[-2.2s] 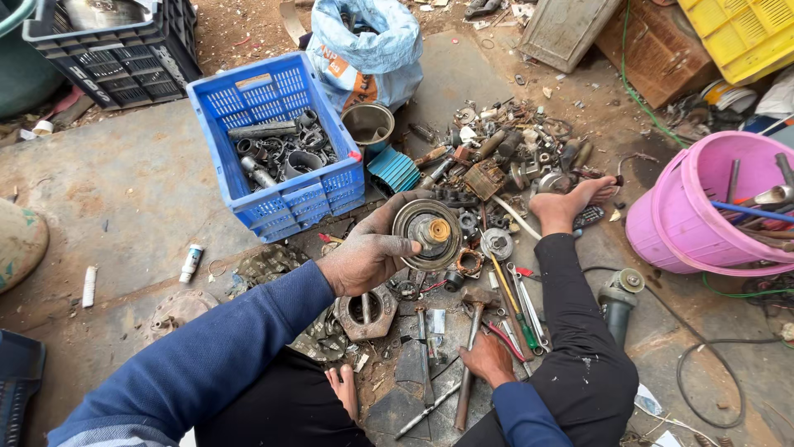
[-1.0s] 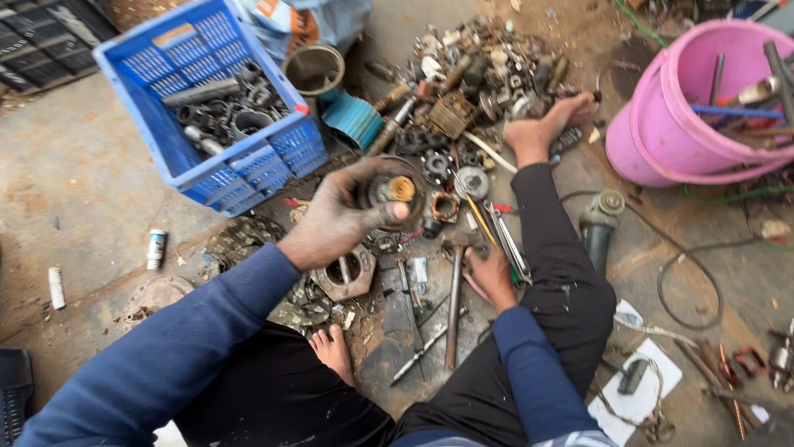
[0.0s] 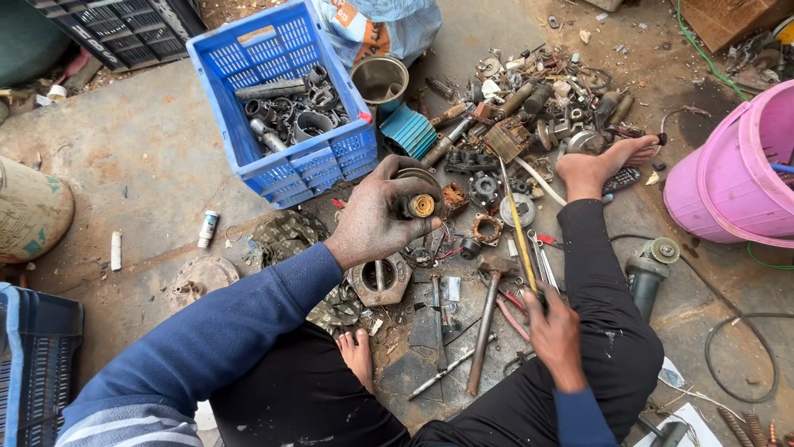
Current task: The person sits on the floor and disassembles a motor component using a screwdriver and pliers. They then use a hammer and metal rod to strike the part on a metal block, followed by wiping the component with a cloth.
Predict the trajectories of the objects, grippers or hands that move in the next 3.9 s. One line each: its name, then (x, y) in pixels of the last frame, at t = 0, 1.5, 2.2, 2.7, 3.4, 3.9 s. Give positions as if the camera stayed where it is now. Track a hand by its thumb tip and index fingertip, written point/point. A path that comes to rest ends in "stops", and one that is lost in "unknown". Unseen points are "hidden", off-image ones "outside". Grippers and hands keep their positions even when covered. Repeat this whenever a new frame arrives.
round metal motor component with brass centre: (416, 197) (422, 185) (434, 207) (451, 207) (433, 217) (428, 215)
long yellow screwdriver with green handle: (522, 246) (511, 288) (676, 282) (657, 267) (549, 310) (553, 310)
left hand: (439, 228)/(437, 193) (439, 215)/(424, 154) (439, 231)/(444, 169) (450, 216)/(465, 185) (467, 273)/(449, 216) (460, 278)/(443, 212)
right hand: (530, 298)/(535, 287) (555, 356)/(558, 323) (612, 323)/(600, 304) (636, 285)/(598, 271) (559, 318)/(542, 280) (562, 321)/(540, 285)

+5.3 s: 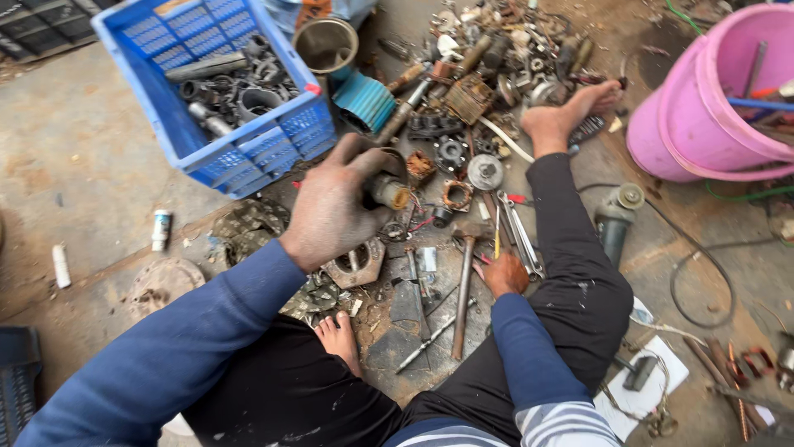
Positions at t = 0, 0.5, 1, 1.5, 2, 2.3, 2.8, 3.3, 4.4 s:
round metal motor component with brass centre: (386, 181) (376, 184) (383, 195) (414, 201) (442, 193) (450, 187) (461, 188) (467, 170) (466, 176)
long yellow screwdriver with green handle: (498, 246) (501, 232) (488, 219) (500, 211) stops
left hand: (390, 206)/(396, 171) (376, 217)/(386, 172) (397, 223)/(390, 179) (416, 222)/(424, 192) (447, 204)/(434, 177) (445, 197)/(433, 164) (439, 182)/(431, 164) (416, 32)/(398, 25) (433, 38)/(429, 25)
right hand: (479, 264)/(498, 264) (504, 244)/(505, 234) (494, 230)/(495, 227) (439, 236)/(431, 207) (438, 224)/(451, 168) (440, 217)/(458, 168) (458, 212)/(469, 174) (466, 198)/(479, 157) (466, 207)/(473, 164)

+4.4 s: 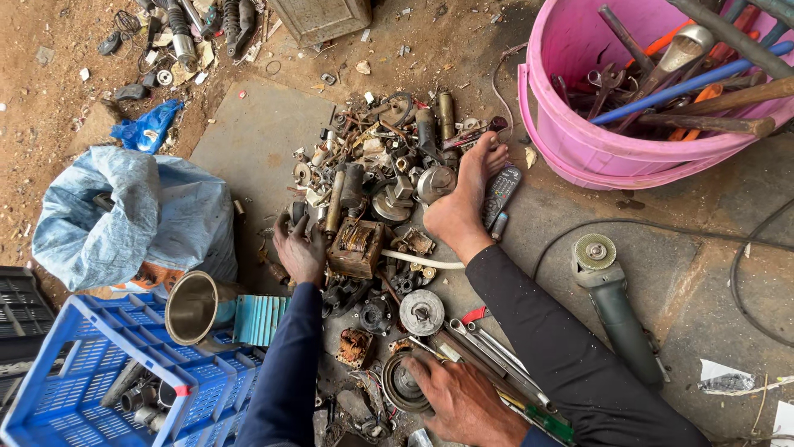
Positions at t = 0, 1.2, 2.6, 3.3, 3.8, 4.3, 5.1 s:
round metal motor component with brass centre: (408, 380) (426, 395) (418, 396) (442, 349) (417, 337) (403, 346) (396, 346)
small round grey metal part: (298, 215) outside hidden hidden hidden hidden hidden
left hand: (315, 227)/(306, 217) outside outside outside outside outside (330, 229)/(304, 223)
right hand: (425, 422)/(410, 358) (440, 421)/(413, 374) (441, 413)/(414, 375) (433, 382)/(450, 333) (418, 360)/(423, 322) (403, 406)/(397, 359) (400, 401)/(398, 358)

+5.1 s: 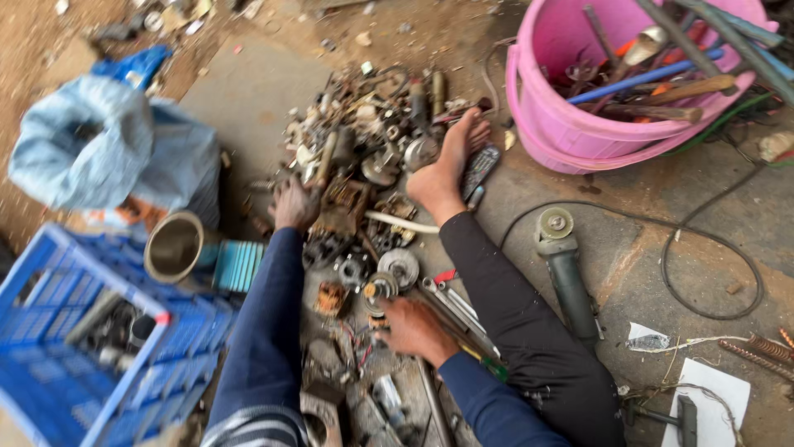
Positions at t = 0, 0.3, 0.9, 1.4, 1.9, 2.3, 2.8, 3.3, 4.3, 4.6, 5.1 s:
round metal motor component with brass centre: (378, 289) (379, 291) (379, 294) (370, 297) (381, 306) stops
silver and black twin-cylinder shock absorber: (335, 151) (335, 151) (331, 159) (271, 259) outside outside outside outside outside outside outside
left hand: (322, 185)/(297, 180) (324, 180)/(306, 183) (318, 179)/(304, 180) (249, 295)/(239, 289) outside/(187, 442) outside outside outside outside/(285, 438) outside/(286, 431) outside/(285, 429)
right hand: (380, 339)/(380, 303) (381, 344)/(384, 312) (378, 341)/(380, 307) (371, 332)/(373, 301) (316, 384)/(309, 384) outside outside (336, 445)/(335, 420) (359, 425)/(353, 398) (356, 423)/(356, 396) (363, 422)/(363, 399)

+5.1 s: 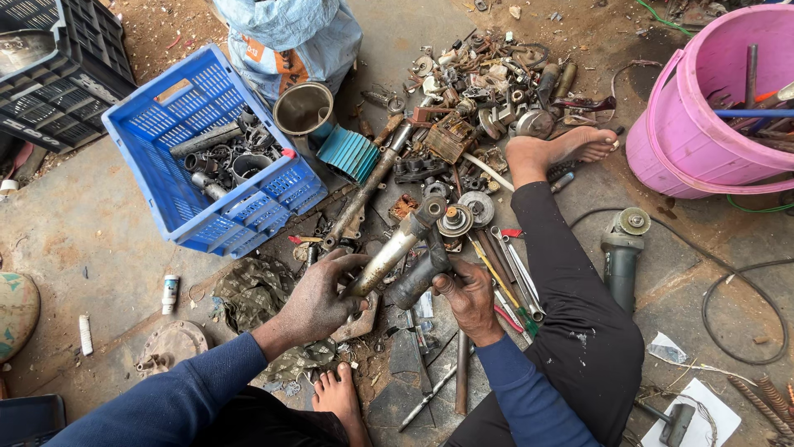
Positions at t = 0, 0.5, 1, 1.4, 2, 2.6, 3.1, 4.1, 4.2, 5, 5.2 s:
silver and black twin-cylinder shock absorber: (402, 257) (414, 272) (414, 273) (408, 267) (405, 272) (400, 273) (398, 274) (394, 285) (393, 283) (387, 278) (385, 280)
left hand: (366, 308)/(370, 258) (363, 311)/(377, 268) (367, 312)/(378, 270) (368, 324)/(377, 271) (370, 331)/(373, 278) (375, 332)/(375, 291) (369, 332)/(370, 288) (364, 286)/(368, 301) (364, 285)/(369, 301) (357, 319)/(361, 288) (359, 325)/(364, 293)
right hand: (436, 280)/(429, 272) (450, 278)/(427, 261) (453, 279)/(430, 260) (445, 279)/(431, 268) (445, 283)/(432, 270) (449, 278)/(432, 271) (445, 280)/(430, 278) (421, 284)/(411, 279) (422, 282)/(411, 279) (404, 296)/(404, 290) (403, 295)/(403, 290)

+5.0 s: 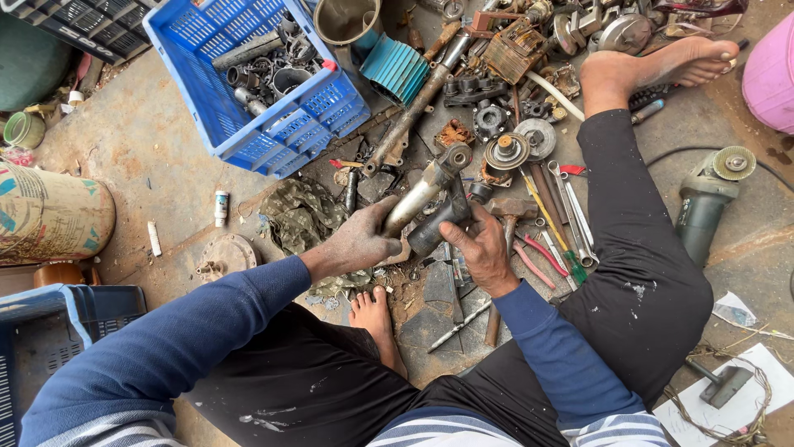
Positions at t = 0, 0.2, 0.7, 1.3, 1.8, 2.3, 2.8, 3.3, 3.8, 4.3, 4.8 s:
silver and black twin-cylinder shock absorber: (428, 207) (425, 209) (449, 237) (451, 238) (460, 237) (491, 212) (485, 211) (484, 212) (485, 219) (480, 219) (488, 210)
camouflage cloth: (308, 223) (308, 223) (308, 223) (308, 223) (308, 223) (308, 223) (315, 223) (311, 225) (213, 172) (359, 207) (467, 219)
left hand: (394, 247)/(401, 216) (396, 253)/(403, 221) (409, 264)/(409, 239) (418, 270)/(417, 253) (435, 280)/(416, 251) (362, 196)/(345, 170) (312, 223)/(299, 222) (259, 193)/(260, 195) (161, 149)/(159, 134) (330, 227)/(335, 131) (456, 246)/(446, 191)
right hand: (444, 227)/(445, 220) (444, 226)/(444, 221) (517, 200)/(484, 196) (515, 193)/(490, 197) (530, 189)/(503, 190) (569, 170)/(544, 171) (551, 166)/(533, 172) (553, 166)/(534, 172) stops

